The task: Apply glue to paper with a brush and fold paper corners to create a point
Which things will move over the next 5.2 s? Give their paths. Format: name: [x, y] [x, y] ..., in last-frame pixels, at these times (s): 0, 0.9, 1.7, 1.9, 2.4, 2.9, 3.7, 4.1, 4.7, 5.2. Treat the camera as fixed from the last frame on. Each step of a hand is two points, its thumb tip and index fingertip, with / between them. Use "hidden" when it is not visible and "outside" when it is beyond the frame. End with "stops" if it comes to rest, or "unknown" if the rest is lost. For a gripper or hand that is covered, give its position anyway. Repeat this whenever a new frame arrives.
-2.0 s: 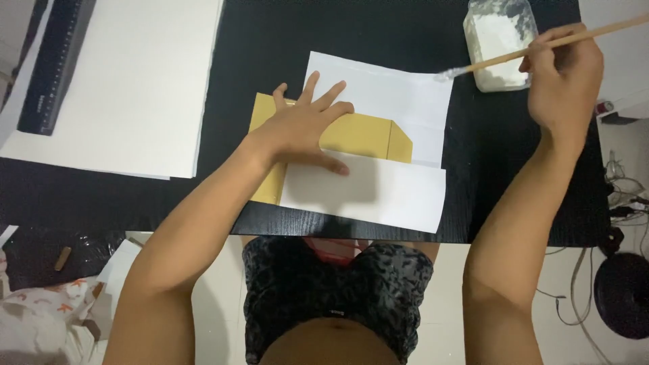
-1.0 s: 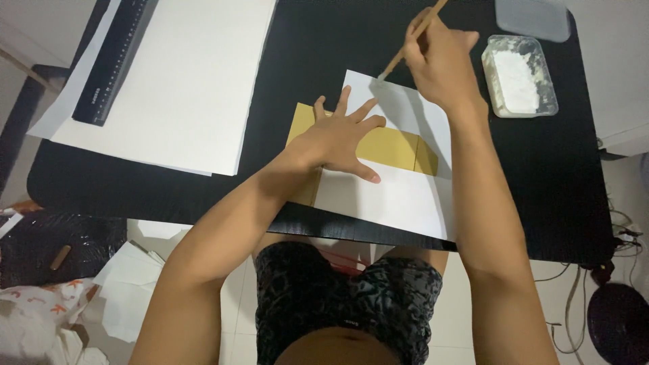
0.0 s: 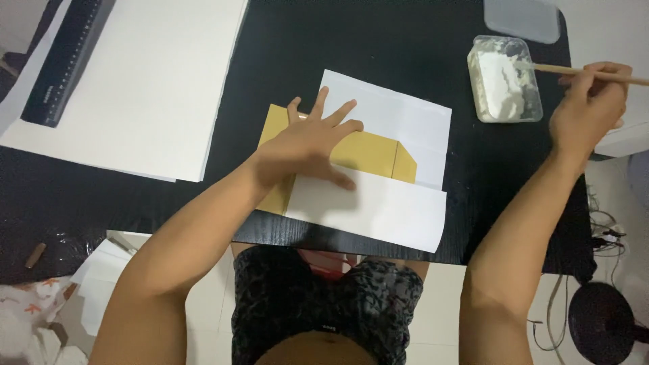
long wooden glue brush: [600, 75] [589, 66] [440, 64] [451, 61] [436, 40] [438, 51] [448, 49] [468, 44] [444, 43] [396, 37]
right hand: [593, 70]/[587, 71] [589, 58]/[577, 62] [407, 64]/[401, 69] [413, 62]/[410, 68] [412, 40]/[408, 49] [403, 55]/[398, 63] [409, 53]/[406, 57] [434, 47]/[429, 52] [431, 51]/[428, 58] [387, 42]/[387, 53]

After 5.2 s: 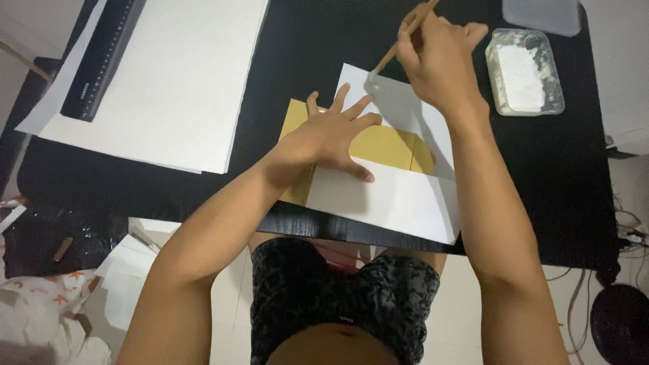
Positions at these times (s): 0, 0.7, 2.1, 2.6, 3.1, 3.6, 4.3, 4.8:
long wooden glue brush: [414, 26] [450, 24] [400, 22] [445, 29] [629, 45] [620, 65] [633, 61] [634, 67]
right hand: [405, 32]/[405, 43] [431, 26]/[425, 35] [394, 29]/[388, 37] [418, 37]/[411, 49] [622, 37]/[611, 39] [590, 54]/[565, 68] [600, 58]/[583, 63] [598, 66]/[589, 62]

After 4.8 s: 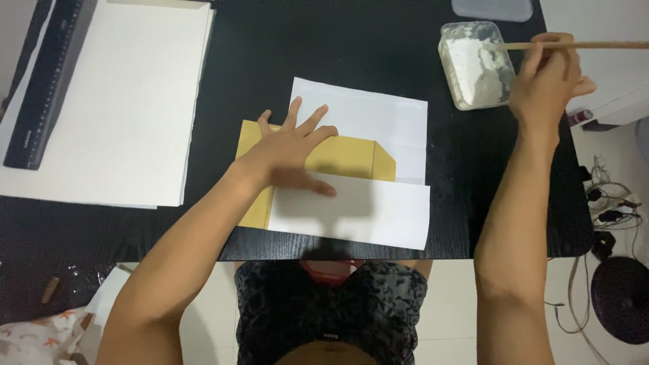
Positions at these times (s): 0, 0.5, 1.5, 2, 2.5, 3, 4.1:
long wooden glue brush: [576, 46] [492, 56] [447, 67] [467, 63] [486, 68] [500, 68] [519, 76]
right hand: [542, 48]/[534, 45] [452, 56]/[447, 57] [413, 72]/[404, 78] [426, 71]/[418, 75] [442, 77]/[434, 80] [457, 80]/[446, 85] [470, 82]/[465, 88]

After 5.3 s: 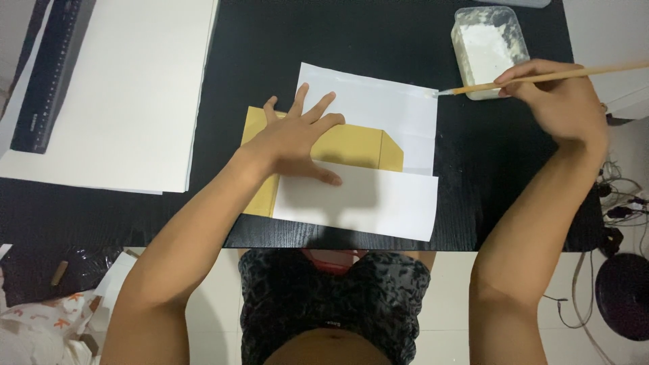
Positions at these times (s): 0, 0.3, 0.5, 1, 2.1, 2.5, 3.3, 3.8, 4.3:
long wooden glue brush: [558, 76] [561, 75] [557, 63] [456, 45] [472, 48] [439, 56] [476, 51] [508, 53] [530, 58]
right hand: [506, 84]/[497, 83] [524, 79]/[516, 79] [530, 59]/[526, 57] [409, 48]/[411, 51] [427, 57]/[420, 61] [394, 62]/[392, 66] [426, 60]/[422, 64] [465, 56]/[463, 61] [496, 67]/[488, 72]

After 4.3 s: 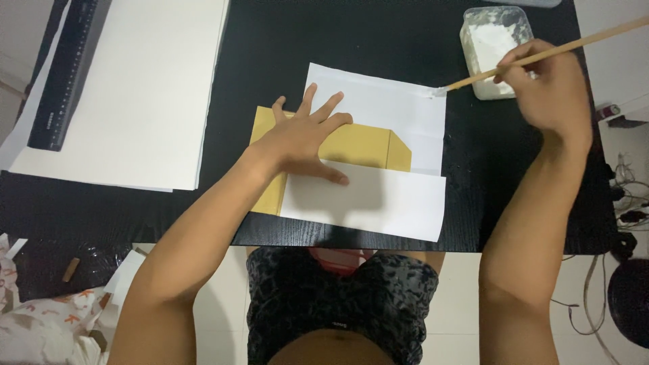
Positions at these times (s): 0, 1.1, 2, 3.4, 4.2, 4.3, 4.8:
long wooden glue brush: [542, 56] [527, 54] [598, 49] [529, 55] [493, 63] [498, 62] [520, 49]
right hand: [508, 66]/[499, 70] [482, 64]/[479, 62] [597, 43]/[595, 45] [489, 55]/[488, 57] [445, 71]/[437, 70] [450, 71]/[443, 71] [478, 53]/[475, 61]

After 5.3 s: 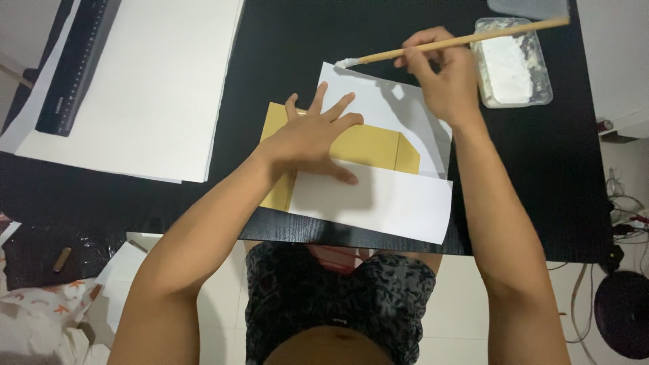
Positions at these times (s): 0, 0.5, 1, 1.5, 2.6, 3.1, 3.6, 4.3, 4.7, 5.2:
long wooden glue brush: [453, 42] [451, 51] [487, 60] [525, 69] [451, 46] [449, 50] [498, 59] [555, 73] [520, 51] [441, 46]
right hand: [408, 47]/[405, 50] [403, 58]/[402, 64] [438, 67]/[434, 73] [476, 73]/[470, 81] [409, 53]/[406, 54] [403, 58]/[403, 61] [450, 67]/[447, 71] [511, 79]/[511, 84] [466, 53]/[471, 57] [396, 55]/[396, 58]

